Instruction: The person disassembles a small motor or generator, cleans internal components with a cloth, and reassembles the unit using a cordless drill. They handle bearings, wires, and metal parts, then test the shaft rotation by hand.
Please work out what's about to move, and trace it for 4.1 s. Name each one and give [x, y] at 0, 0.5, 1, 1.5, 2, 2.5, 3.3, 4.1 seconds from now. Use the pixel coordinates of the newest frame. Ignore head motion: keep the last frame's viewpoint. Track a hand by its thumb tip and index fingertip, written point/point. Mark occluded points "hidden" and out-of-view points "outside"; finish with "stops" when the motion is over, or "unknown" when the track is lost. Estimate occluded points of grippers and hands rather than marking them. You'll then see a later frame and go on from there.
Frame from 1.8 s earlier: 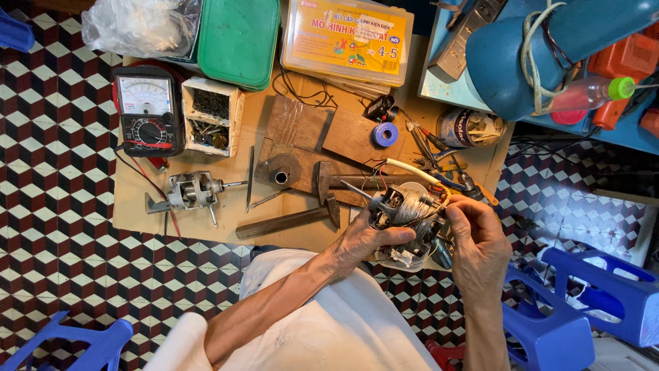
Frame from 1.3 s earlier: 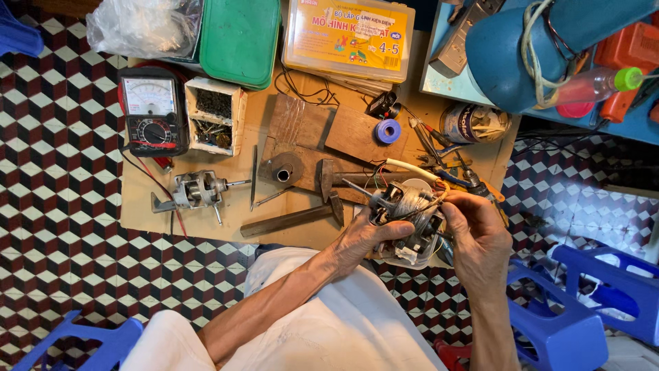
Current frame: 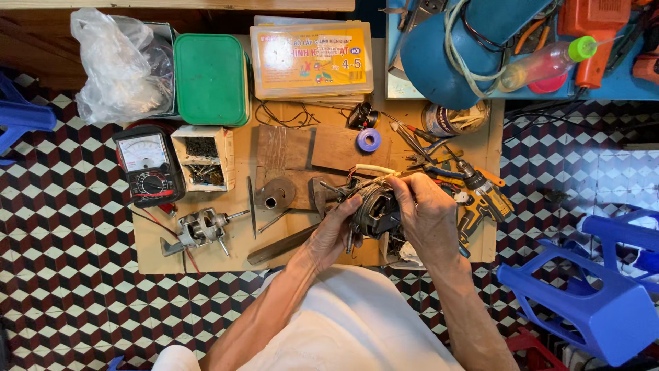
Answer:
electric fan motor with wires: [377, 207] [375, 208] [370, 191] [368, 183] [359, 183] [362, 199] [363, 197] [322, 178]
left hand: [354, 197]/[368, 203] [353, 194]/[367, 200] [349, 182]/[361, 190] [356, 192]/[368, 180] [348, 191]/[360, 181] [334, 197]/[361, 198] [333, 181]/[331, 203] [282, 177]/[318, 171]
right hand: [395, 180]/[400, 184] [393, 186]/[396, 181] [467, 210]/[460, 205] [400, 198]/[403, 192] [393, 197]/[398, 193] [390, 201]/[378, 176] [383, 201]/[377, 178] [385, 177]/[365, 182]

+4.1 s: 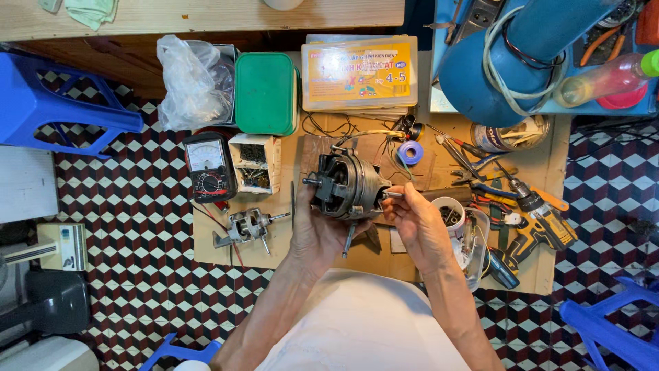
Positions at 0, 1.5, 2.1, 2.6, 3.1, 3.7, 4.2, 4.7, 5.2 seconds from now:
electric fan motor with wires: [348, 187] [348, 196] [328, 189] [353, 184] [365, 187] [364, 191] [365, 191] [363, 189] [371, 198]
left hand: [309, 184]/[345, 180] [297, 195]/[346, 187] [288, 186]/[346, 187] [336, 190]/[337, 175] [378, 209]/[342, 177] [383, 218]/[332, 175] [380, 220]/[333, 173] [380, 217]/[330, 174] [373, 217]/[343, 181]
right hand: [413, 189]/[392, 193] [405, 188]/[420, 219] [407, 193]/[398, 213] [418, 203]/[412, 200] [388, 206]/[409, 181] [376, 209]/[379, 187] [375, 205]/[375, 186] [369, 207]/[374, 180] [406, 209]/[390, 193]

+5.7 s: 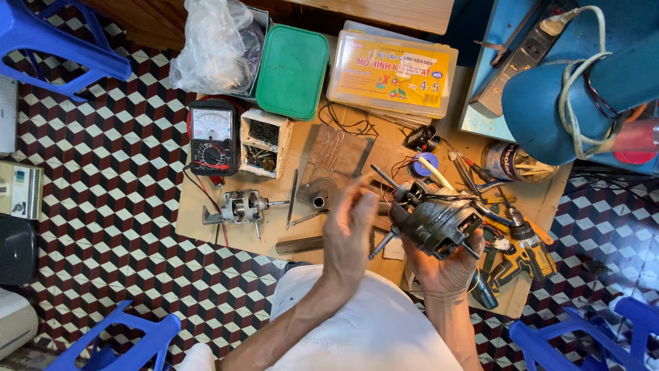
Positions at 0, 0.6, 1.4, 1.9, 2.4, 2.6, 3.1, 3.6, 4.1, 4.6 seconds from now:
electric fan motor with wires: [437, 222] [457, 214] [453, 217] [454, 213] [452, 212] [458, 210] [451, 212] [450, 214] [442, 214] [440, 211]
left hand: [373, 198]/[370, 178] [382, 182]/[393, 183] [395, 191]/[392, 204] [396, 187]/[385, 208] [390, 184]/[383, 204] [395, 192]/[389, 203] [390, 194]/[385, 207] [387, 194]/[383, 207] [379, 197]/[376, 212] [377, 197]/[377, 207]
right hand: [482, 234]/[445, 200] [500, 219]/[444, 188] [501, 210]/[443, 186] [504, 204]/[441, 184] [503, 203]/[444, 181] [503, 204]/[451, 181] [493, 206]/[444, 186] [496, 209]/[447, 186] [487, 203]/[441, 184] [481, 202]/[442, 186]

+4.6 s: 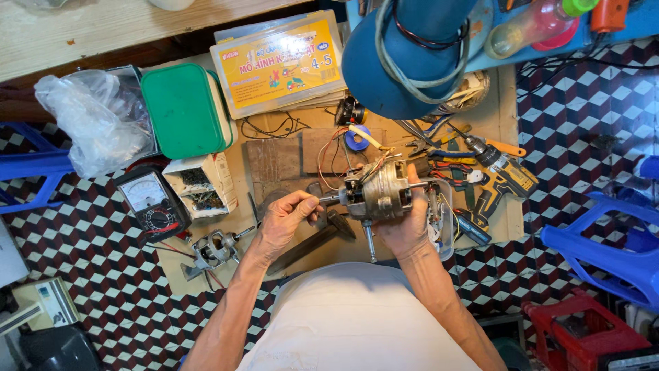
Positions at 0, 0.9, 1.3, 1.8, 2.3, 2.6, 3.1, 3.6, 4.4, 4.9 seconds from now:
electric fan motor with wires: [379, 191] [377, 192] [374, 189] [368, 191] [369, 192] [371, 192] [373, 194] [374, 208] [322, 224] [317, 243]
left hand: [313, 202]/[321, 209] [313, 203]/[320, 214] [309, 200]/[317, 215] [308, 206]/[316, 208] [309, 206]/[316, 206] [308, 203]/[316, 212] [311, 204]/[318, 211] [368, 218]/[357, 188] [319, 243]/[324, 204] [309, 257]/[317, 221]
right hand: [414, 167]/[370, 164] [411, 163]/[373, 163] [408, 162]/[363, 163] [403, 169]/[372, 170] [405, 169]/[375, 173] [407, 168]/[378, 171] [411, 167]/[368, 165] [411, 178]/[370, 173] [318, 228]/[335, 178] [330, 238]/[334, 192]

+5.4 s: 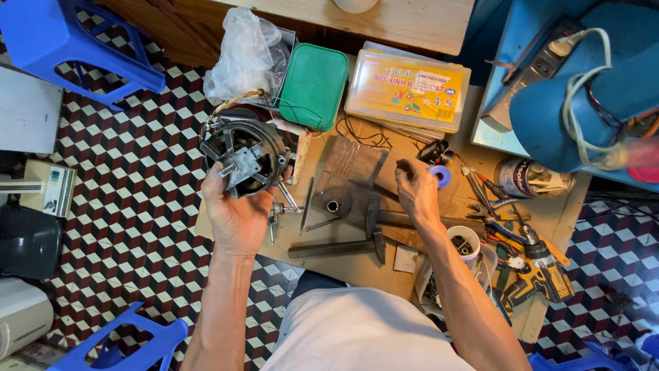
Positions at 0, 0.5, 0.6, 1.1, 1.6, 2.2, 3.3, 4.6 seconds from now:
electric fan motor with wires: [245, 155] [262, 154] [257, 153] [289, 147] [391, 174] [390, 188] [362, 185] [233, 172]
metal tube with round flange: [335, 202] [335, 202] [335, 202] [335, 202] [335, 202] hidden hidden [366, 170]
left hand: [217, 171]/[242, 147] [242, 155]/[262, 148] [235, 151]/[256, 146] [259, 140]/[286, 136] [366, 160]/[391, 157] [370, 177]/[387, 175] [343, 166]/[368, 161] [190, 167]/[224, 148]
right hand: [399, 170]/[400, 160] [386, 145]/[402, 145] [385, 141]/[398, 136] [384, 146]/[390, 142] [428, 196]/[439, 185] [425, 214]/[432, 200] [433, 212]/[449, 191] [356, 168]/[358, 158]

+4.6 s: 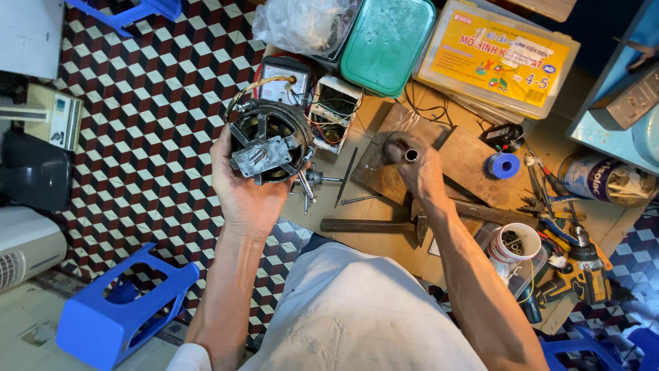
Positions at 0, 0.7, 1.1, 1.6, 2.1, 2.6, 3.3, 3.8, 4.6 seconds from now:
electric fan motor with wires: [269, 142] [363, 122] [414, 114] [416, 112] [414, 115] [469, 161] [475, 188] [473, 179] [522, 194]
small blue spool: [502, 165] [487, 163] [456, 172] stops
small rectangular wooden block: [477, 169] [463, 162] [442, 174] [433, 171] stops
black round headlamp: [502, 137] [502, 137] [502, 137] [492, 144] [532, 153] hidden hidden [543, 153] [543, 153]
left hand: [222, 131]/[260, 111] [325, 99]/[355, 88] [386, 83]/[412, 78] [389, 86]/[414, 82] [386, 85]/[413, 83] [458, 133]/[469, 135] [461, 160]/[471, 161] [456, 153]/[467, 155] [508, 172]/[512, 172]
right hand: [393, 147]/[396, 136] [471, 170]/[495, 155] [445, 182]/[466, 156] [464, 158]/[489, 140] [509, 166]/[538, 153] [527, 212]/[563, 188] [532, 209]/[531, 202] [516, 200]/[514, 194] [553, 251]/[549, 234]

